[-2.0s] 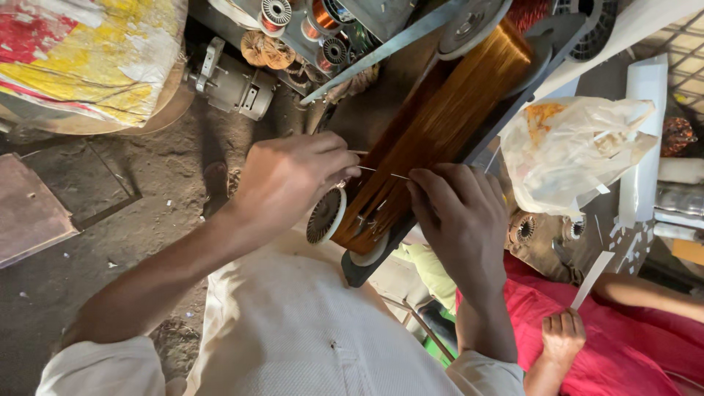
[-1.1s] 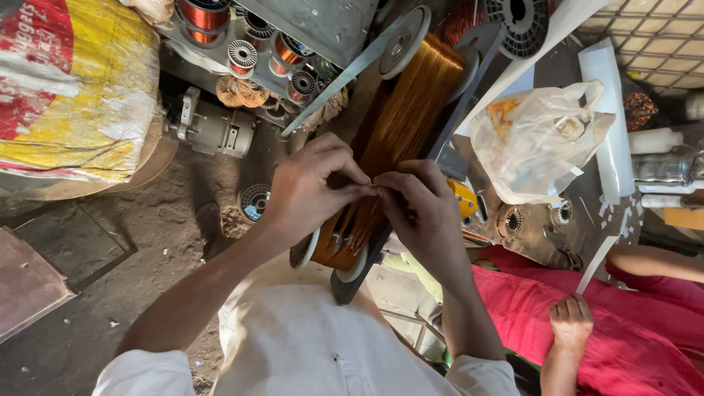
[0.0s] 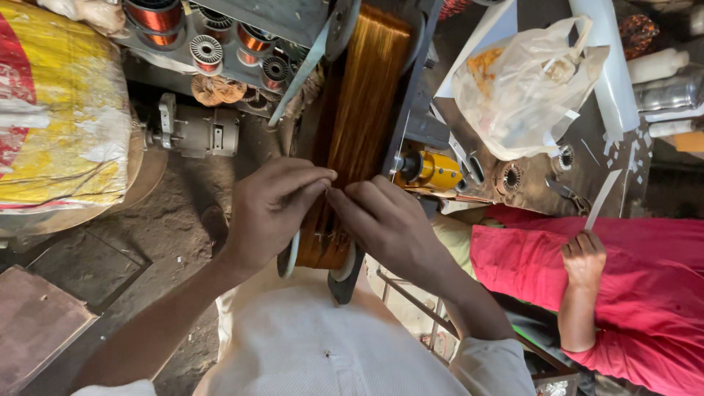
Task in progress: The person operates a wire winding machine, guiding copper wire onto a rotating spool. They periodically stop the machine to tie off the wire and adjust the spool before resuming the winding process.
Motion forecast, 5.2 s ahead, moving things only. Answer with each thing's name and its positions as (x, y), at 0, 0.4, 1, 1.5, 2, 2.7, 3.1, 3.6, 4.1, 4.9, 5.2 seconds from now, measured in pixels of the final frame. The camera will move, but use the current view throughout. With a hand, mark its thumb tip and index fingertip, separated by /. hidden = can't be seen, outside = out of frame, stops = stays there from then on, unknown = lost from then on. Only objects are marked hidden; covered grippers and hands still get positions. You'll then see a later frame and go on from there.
black-handled scissors: (466, 162) (466, 162) (466, 162) (466, 162) (457, 164) (431, 271) (312, 294) (293, 238) (425, 299) (456, 160) (460, 167)
white tying thread: (330, 184) (341, 177) (344, 173) (359, 159) (374, 164) (356, 140) (354, 136) (361, 122) (424, 98) hidden hidden
left hand: (322, 188)/(326, 174) (335, 191)/(326, 184) (319, 181)/(312, 171) (322, 179)/(324, 163) (299, 196)/(297, 182) (290, 187)/(281, 174) (286, 184)/(279, 170) (282, 198)/(274, 188) (401, 164)/(393, 147) (448, 249)/(449, 243) (445, 288)/(451, 283)
right hand: (348, 223)/(332, 192) (348, 175)/(345, 158) (362, 199)/(331, 172) (398, 165)/(404, 147) (463, 189)/(480, 174) (418, 358)/(367, 300) (350, 350)/(283, 334) (314, 282)/(264, 272) (390, 373)/(380, 296) (456, 182)/(462, 160) (460, 182)/(466, 164)

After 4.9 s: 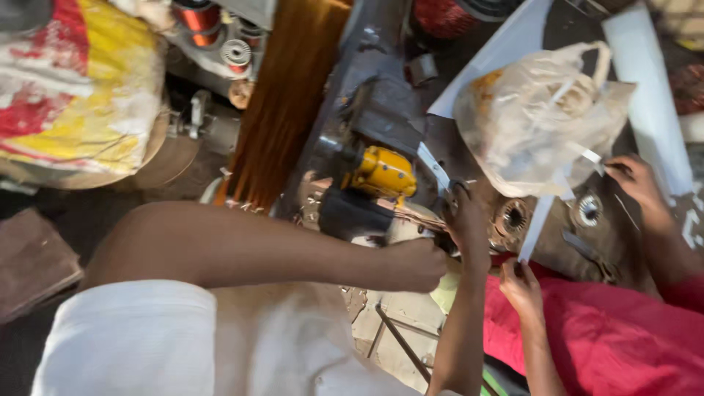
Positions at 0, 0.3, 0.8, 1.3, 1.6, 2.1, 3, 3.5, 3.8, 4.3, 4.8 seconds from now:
black-handled scissors: (443, 184) (444, 191) (418, 202) stops
left hand: (414, 276)/(417, 271) (370, 312)/(378, 308) (233, 189)/(231, 189) (195, 220)/(216, 185) (200, 262)/(213, 260) (202, 272)/(212, 272) (198, 267)/(206, 267) (197, 268)/(206, 266) (199, 269)/(206, 268) (210, 294)/(230, 297) (204, 332)/(209, 323)
right hand: (443, 208)/(453, 185) (444, 208)/(454, 189) (293, 258)/(291, 250) (215, 263)/(242, 228) (199, 302)/(209, 271) (217, 245)/(272, 206) (207, 237)/(251, 198) (197, 233)/(235, 193) (199, 233)/(228, 195) (214, 334)/(226, 300) (224, 316)/(218, 310)

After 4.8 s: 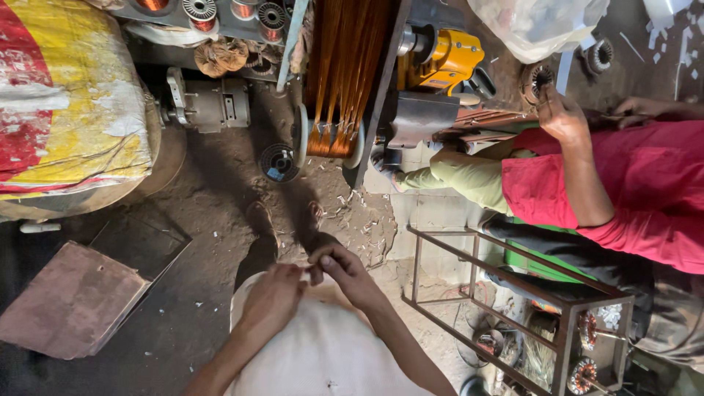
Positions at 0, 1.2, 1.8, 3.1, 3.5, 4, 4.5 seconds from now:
left hand: (305, 282)/(303, 274) (347, 244)/(363, 229) (342, 284)/(342, 259) (365, 213)/(361, 203) (363, 223)/(343, 195) (366, 205)/(365, 197) (343, 182)/(341, 171)
right hand: (321, 260)/(308, 260) (363, 248)/(361, 242) (375, 234)/(369, 238) (418, 191)/(414, 191) (390, 189)/(382, 191) (421, 183)/(418, 185) (443, 194)/(438, 196)

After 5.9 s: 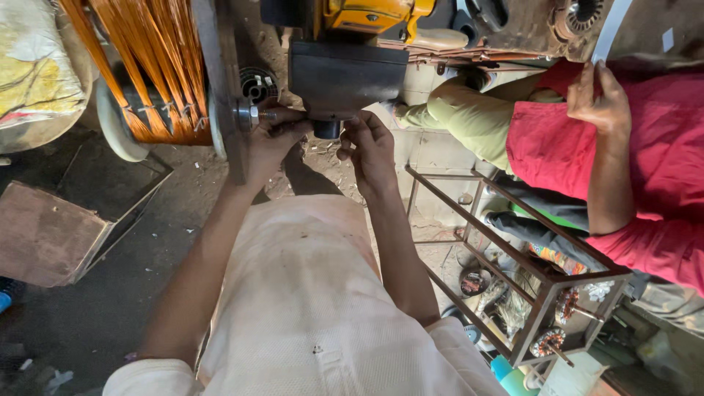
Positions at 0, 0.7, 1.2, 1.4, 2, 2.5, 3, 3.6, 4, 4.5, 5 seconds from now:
left hand: (307, 127)/(304, 121) (308, 132)/(307, 122) (233, 159)/(225, 135) (83, 152)/(91, 138) (99, 151)/(133, 107) (78, 141)/(109, 93) (59, 146)/(33, 92) (73, 144)/(79, 86) (64, 146)/(81, 93) (57, 143)/(69, 93) (50, 153)/(78, 86)
right hand: (356, 120)/(351, 118) (355, 124)/(352, 129) (395, 133)/(395, 127) (408, 163)/(408, 154) (273, 154)/(267, 129) (323, 163)/(321, 149) (371, 160)/(372, 143) (288, 149)/(287, 138) (314, 143)/(297, 125) (329, 159)/(323, 147) (377, 202)/(380, 191)

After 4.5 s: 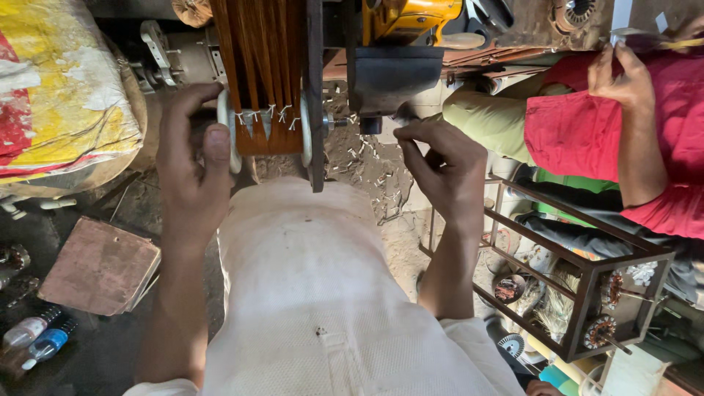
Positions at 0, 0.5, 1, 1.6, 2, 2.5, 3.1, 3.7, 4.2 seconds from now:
winding arm with copper coil: (262, 49) (262, 49) (262, 49) (288, 55) (281, 33) outside outside outside hidden
left hand: (220, 128)/(214, 96) (221, 133)/(221, 90) (232, 195)/(212, 177) (316, 223)/(310, 157) (305, 250)/(303, 203) unknown
right hand: (406, 141)/(403, 129) (434, 189)/(436, 179) (431, 209)/(428, 192) (355, 181)/(350, 171) (379, 166)/(381, 155) outside outside unknown

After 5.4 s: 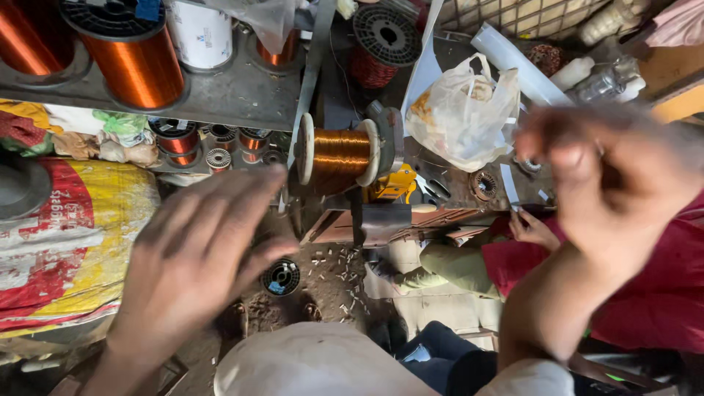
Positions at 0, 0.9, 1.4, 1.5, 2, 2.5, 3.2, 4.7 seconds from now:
winding arm with copper coil: (339, 156) (339, 156) (339, 156) (339, 156) (339, 156) (356, 161) (330, 175) (324, 183)
left hand: (306, 251)/(287, 176) (291, 362)/(288, 339) unknown
right hand: (562, 122)/(547, 113) (328, 257)/(319, 252) (323, 276)/(320, 272) (328, 279)/(325, 275) (383, 263)/(379, 253) (407, 168)/(413, 147) (441, 233)/(445, 222) (384, 254)/(385, 242)

